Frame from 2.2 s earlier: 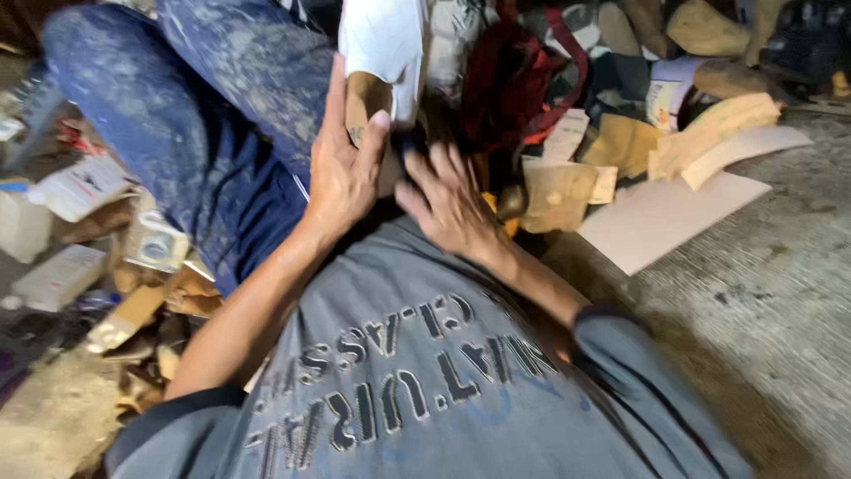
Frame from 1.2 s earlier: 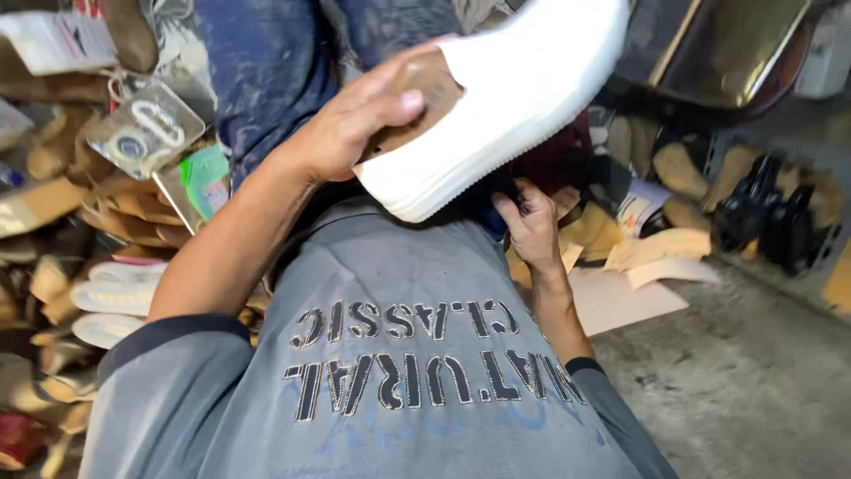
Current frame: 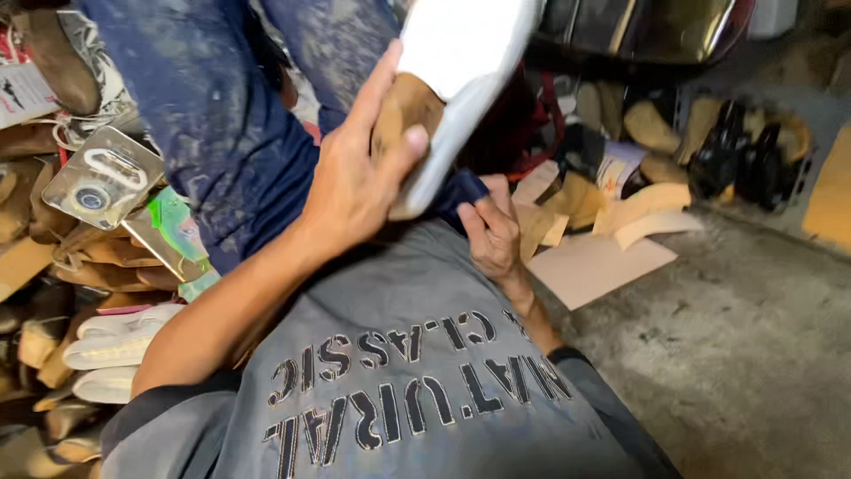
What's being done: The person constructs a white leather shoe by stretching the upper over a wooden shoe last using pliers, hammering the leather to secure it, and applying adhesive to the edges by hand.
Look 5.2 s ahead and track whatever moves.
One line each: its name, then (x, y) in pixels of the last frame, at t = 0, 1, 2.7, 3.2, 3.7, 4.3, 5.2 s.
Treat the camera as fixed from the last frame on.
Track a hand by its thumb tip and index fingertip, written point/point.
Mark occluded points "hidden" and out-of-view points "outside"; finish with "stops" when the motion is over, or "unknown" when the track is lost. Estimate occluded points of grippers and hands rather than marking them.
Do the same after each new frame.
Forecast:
white shoe on wooden last: (449, 87) (456, 109) (261, 72) (244, 82) (261, 81) (257, 75) (250, 90)
metal cobbler's hammer: hidden hidden hidden hidden (357, 121) (358, 117) (438, 25)
left hand: (416, 146)/(391, 61) (429, 129)/(422, 70) (171, 82)/(172, 46) (173, 105)/(175, 76) (190, 91)/(192, 69) (188, 91)/(188, 67) (175, 97)/(177, 72)
right hand: (465, 211)/(462, 206) (453, 188)/(441, 176) unknown

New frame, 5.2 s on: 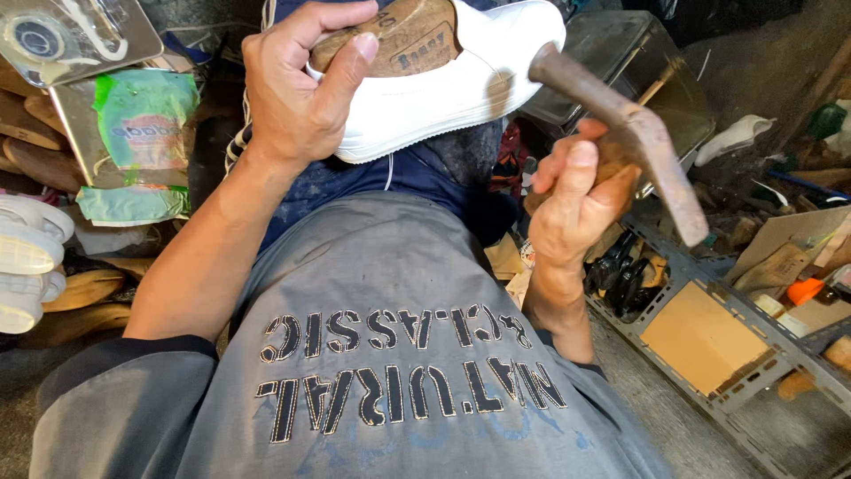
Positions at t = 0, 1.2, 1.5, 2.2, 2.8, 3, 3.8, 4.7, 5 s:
white shoe on wooden last: (436, 80) (490, 113) (671, 130) (558, 129) (487, 119) (488, 117) (482, 119) (500, 156) (501, 53)
left hand: (370, 44)/(372, 19) (457, 157)/(471, 46) (547, 252)/(509, 70) (525, 186)/(485, 70) (478, 171)/(438, 95) (473, 171)/(435, 95) (464, 175)/(428, 97) (488, 173)/(526, 102) (430, 125)/(474, 33)

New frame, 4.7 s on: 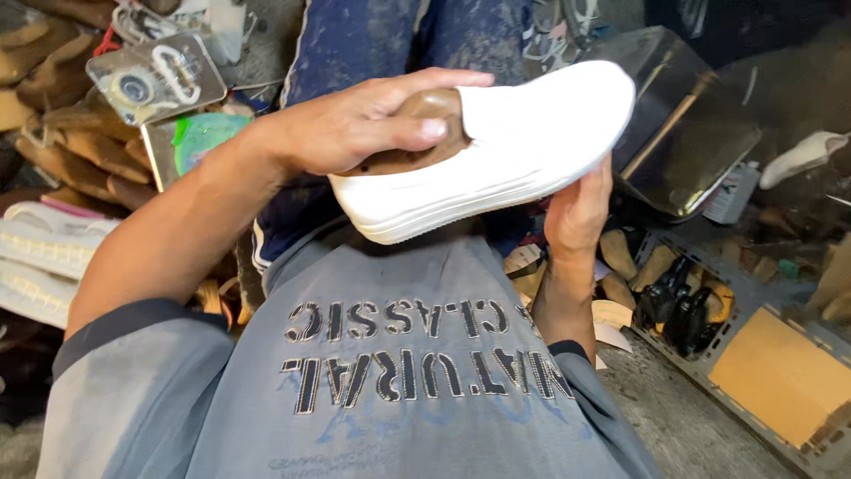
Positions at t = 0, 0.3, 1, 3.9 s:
white shoe on wooden last: (481, 149) (471, 56) (430, 56) (483, 71)
left hand: (439, 141)/(488, 89) (414, 125)/(443, 40) (431, 114)/(417, 64) (447, 134)/(458, 41)
right hand: (599, 161)/(600, 121) outside outside (626, 34)/(622, 47)

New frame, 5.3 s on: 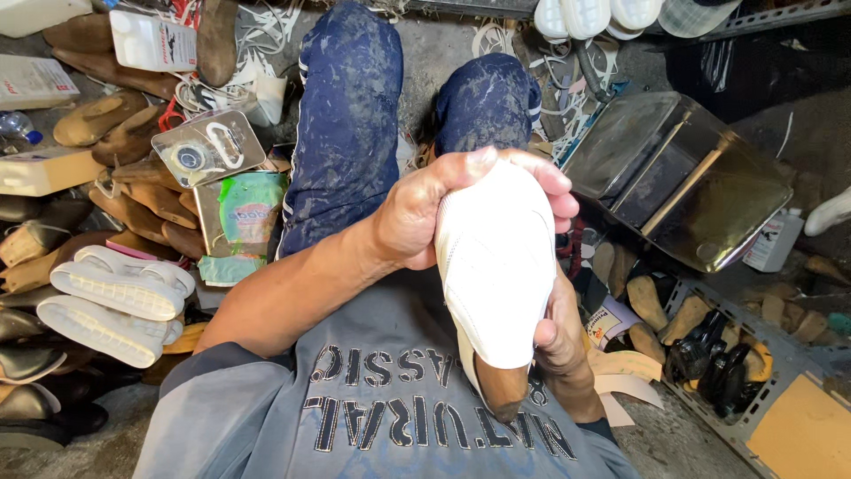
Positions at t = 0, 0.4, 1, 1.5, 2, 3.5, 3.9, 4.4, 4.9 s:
white shoe on wooden last: (496, 279) (499, 268) (473, 149) (474, 141) (511, 162) (480, 163) (480, 163) (472, 155) (471, 159)
small beige rubber piece: hidden hidden hidden hidden (540, 151) (593, 245) (587, 236) (568, 228) (564, 222)
left hand: (488, 166)/(564, 194) (475, 155)/(551, 141) (464, 202)/(495, 106) (460, 195)/(463, 120) (496, 205)/(502, 135) (595, 255)/(606, 244) (582, 250)/(603, 240) (518, 220)/(542, 154) (522, 221)/(535, 153)
right hand: (544, 338)/(518, 231) (546, 323)/(515, 239) (683, 22)/outside (597, 138)/(582, 131) (515, 177)/(510, 166) (598, 260)/(607, 225) (594, 244)/(582, 226) (573, 217)/(571, 213) (563, 210)/(569, 213)

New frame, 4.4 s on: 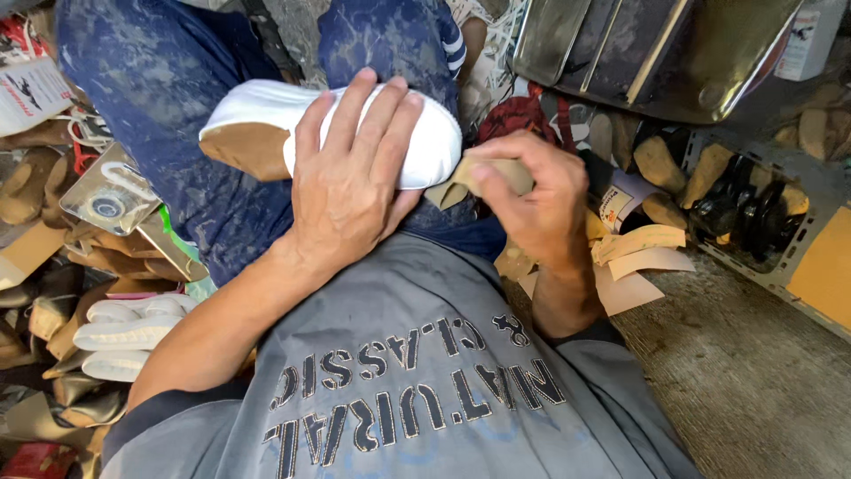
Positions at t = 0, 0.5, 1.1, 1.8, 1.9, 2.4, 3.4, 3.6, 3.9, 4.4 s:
small beige rubber piece: (476, 180) (463, 180) (446, 216) (437, 215) (441, 214) (462, 176) (469, 167) (465, 160) (469, 167) (479, 189)
left hand: (423, 184)/(411, 100) (427, 183)/(405, 98) (433, 234)/(437, 219) (423, 227)/(410, 198) (426, 225)/(412, 199) (441, 180)/(406, 100) (423, 141)/(418, 98) (434, 150)/(416, 99) (431, 151)/(418, 103) (435, 156)/(420, 107)
right hand: (477, 166)/(476, 160) (456, 166)/(468, 164) (450, 227)/(456, 216) (435, 242)/(432, 230) (428, 240)/(434, 223) (466, 175)/(468, 164) (452, 149)/(460, 161) (450, 146)/(459, 156) (450, 149)/(461, 159) (461, 172)/(466, 179)

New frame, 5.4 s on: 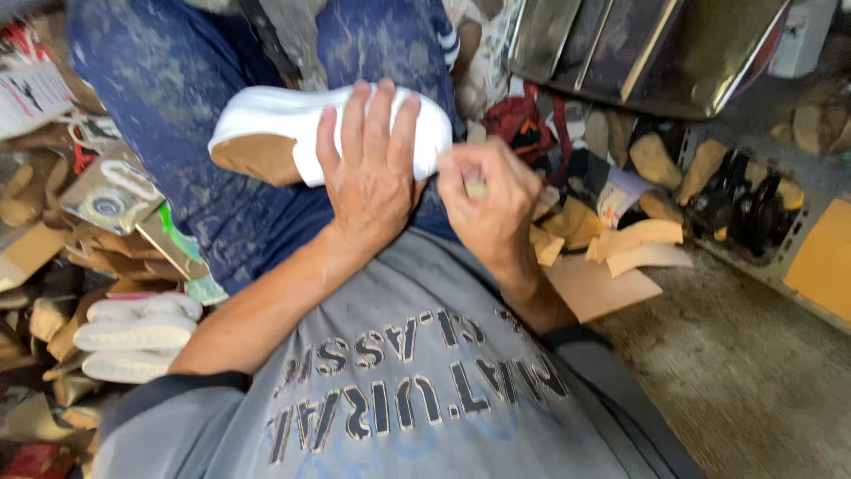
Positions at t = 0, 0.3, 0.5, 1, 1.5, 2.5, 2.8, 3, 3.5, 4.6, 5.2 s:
white shoe on wooden last: (330, 134) (326, 130) (323, 152) (313, 176) (330, 149) (339, 148) (373, 107) (327, 125) (271, 179) (452, 342) (428, 357)
small beige rubber piece: (469, 178) (469, 198) (487, 152) (461, 130) (469, 183) (483, 166) (482, 144) (482, 136) hidden hidden hidden
left hand: (420, 146)/(410, 102) (426, 159)/(406, 97) (416, 198)/(384, 119) (387, 240)/(373, 160) (433, 214)/(423, 129) (428, 204)/(420, 121) (442, 164)/(340, 50) (344, 193)/(274, 89) (255, 234)/(212, 121) (349, 304)/(418, 320) (390, 298)/(443, 307)
right hand: (448, 152)/(452, 162) (455, 195)/(451, 194) (514, 147)/(511, 144) (477, 127)/(475, 130) (483, 172)/(484, 172) (498, 163)/(498, 164) (497, 136)/(497, 134) (493, 127)/(493, 125) (471, 142)/(476, 113) (589, 289)/(506, 255) (550, 334)/(451, 258)

